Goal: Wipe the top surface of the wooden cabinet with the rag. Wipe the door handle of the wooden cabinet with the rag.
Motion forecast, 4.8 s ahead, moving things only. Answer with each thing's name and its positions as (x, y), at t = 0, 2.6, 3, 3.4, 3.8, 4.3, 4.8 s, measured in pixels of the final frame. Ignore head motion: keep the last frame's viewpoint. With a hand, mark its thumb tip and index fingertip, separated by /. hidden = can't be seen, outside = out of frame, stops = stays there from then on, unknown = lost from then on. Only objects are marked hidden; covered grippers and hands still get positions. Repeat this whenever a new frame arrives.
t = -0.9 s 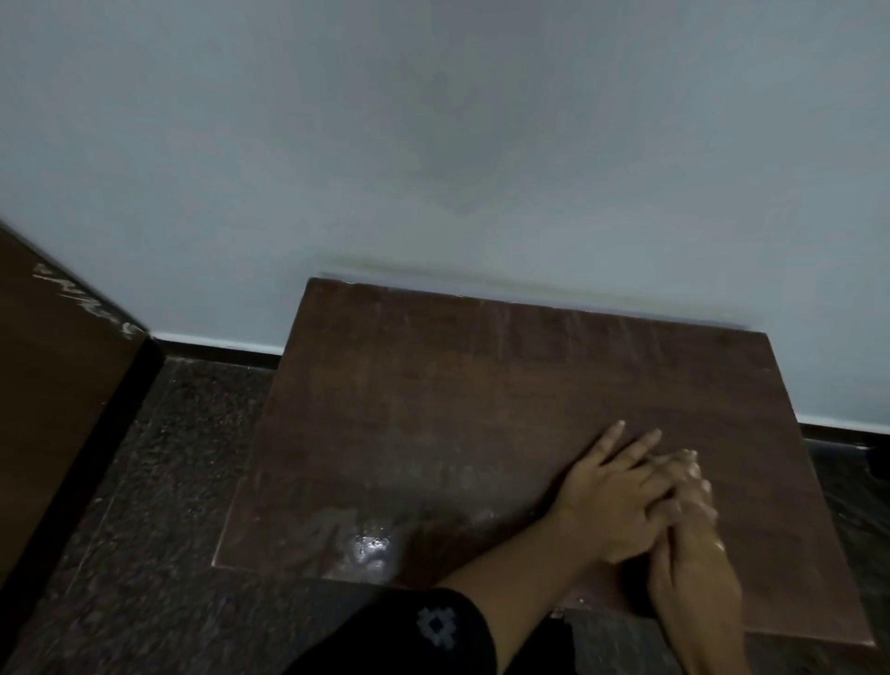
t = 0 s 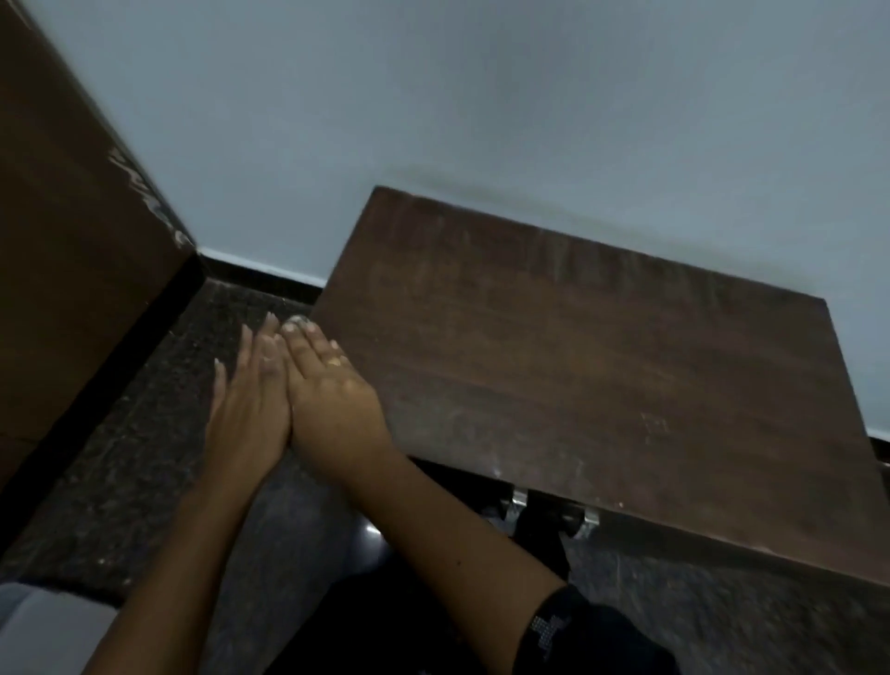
green checkered rag: (298, 324) (355, 372) (528, 413) (731, 434) outside outside outside
left hand: (269, 344)/(275, 310) (351, 406)/(333, 353) (530, 442)/(507, 383) (736, 451)/(714, 397) outside/(883, 478) outside (599, 665)/(593, 644)
right hand: (286, 378)/(281, 323) (360, 424)/(343, 371) (532, 454)/(512, 396) (726, 461)/(721, 412) (883, 542)/(885, 490) outside outside/(645, 665)

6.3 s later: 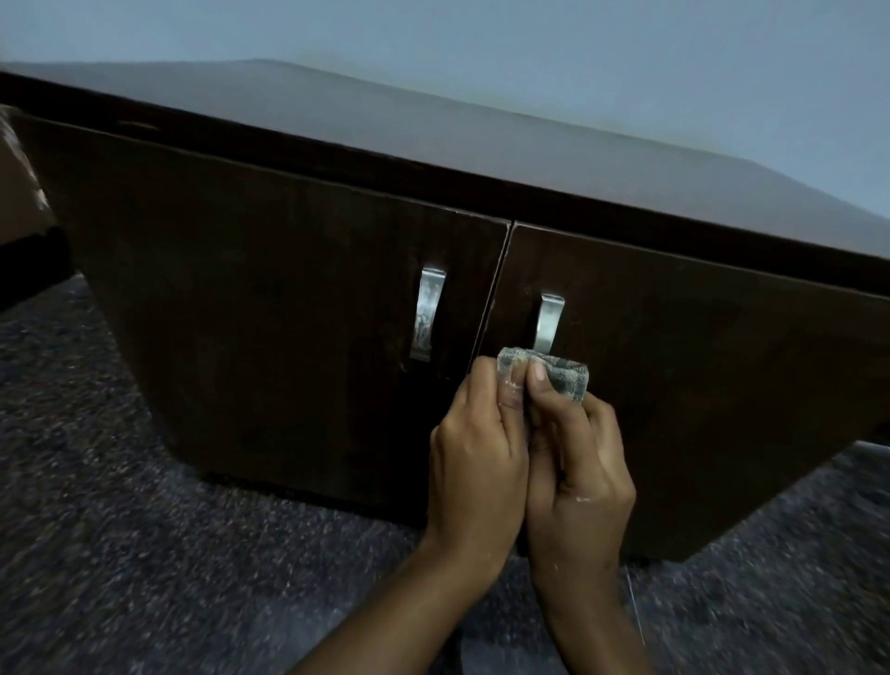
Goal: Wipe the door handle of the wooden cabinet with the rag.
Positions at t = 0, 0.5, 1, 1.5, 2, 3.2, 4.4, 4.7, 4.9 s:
green checkered rag: (545, 376) (521, 399) (551, 341) (543, 374) (518, 402) (421, 347) (414, 366) (421, 361) (415, 385)
left hand: (522, 372)/(529, 384) (511, 386)/(511, 407) (538, 312)/(538, 352) (531, 368)/(525, 388) (510, 388)/(513, 416) (407, 329)/(403, 343) (394, 301)/(387, 324) (403, 292)/(397, 314) (401, 322)/(395, 341)
right hand: (536, 411)/(533, 363) (518, 423)/(503, 404) (552, 358)/(553, 298) (537, 414)/(538, 364) (519, 423)/(511, 387) (423, 363)/(426, 323) (426, 349)/(414, 301) (428, 325)/(418, 278) (421, 355)/(411, 321)

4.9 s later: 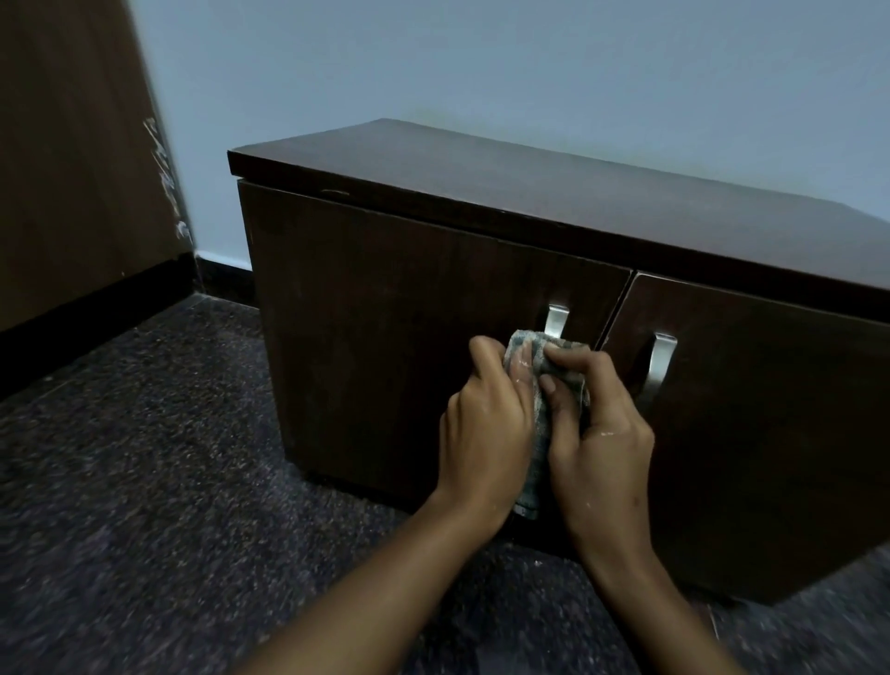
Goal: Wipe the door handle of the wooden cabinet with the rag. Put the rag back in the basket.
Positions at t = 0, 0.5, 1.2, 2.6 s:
green checkered rag: (541, 408) (526, 445) (469, 428) outside
left hand: (531, 353)/(525, 369) (524, 385)/(511, 397) (413, 328)/(418, 359) outside
right hand: (544, 382)/(539, 353) (527, 411)/(524, 401) (486, 372)/(491, 328) outside

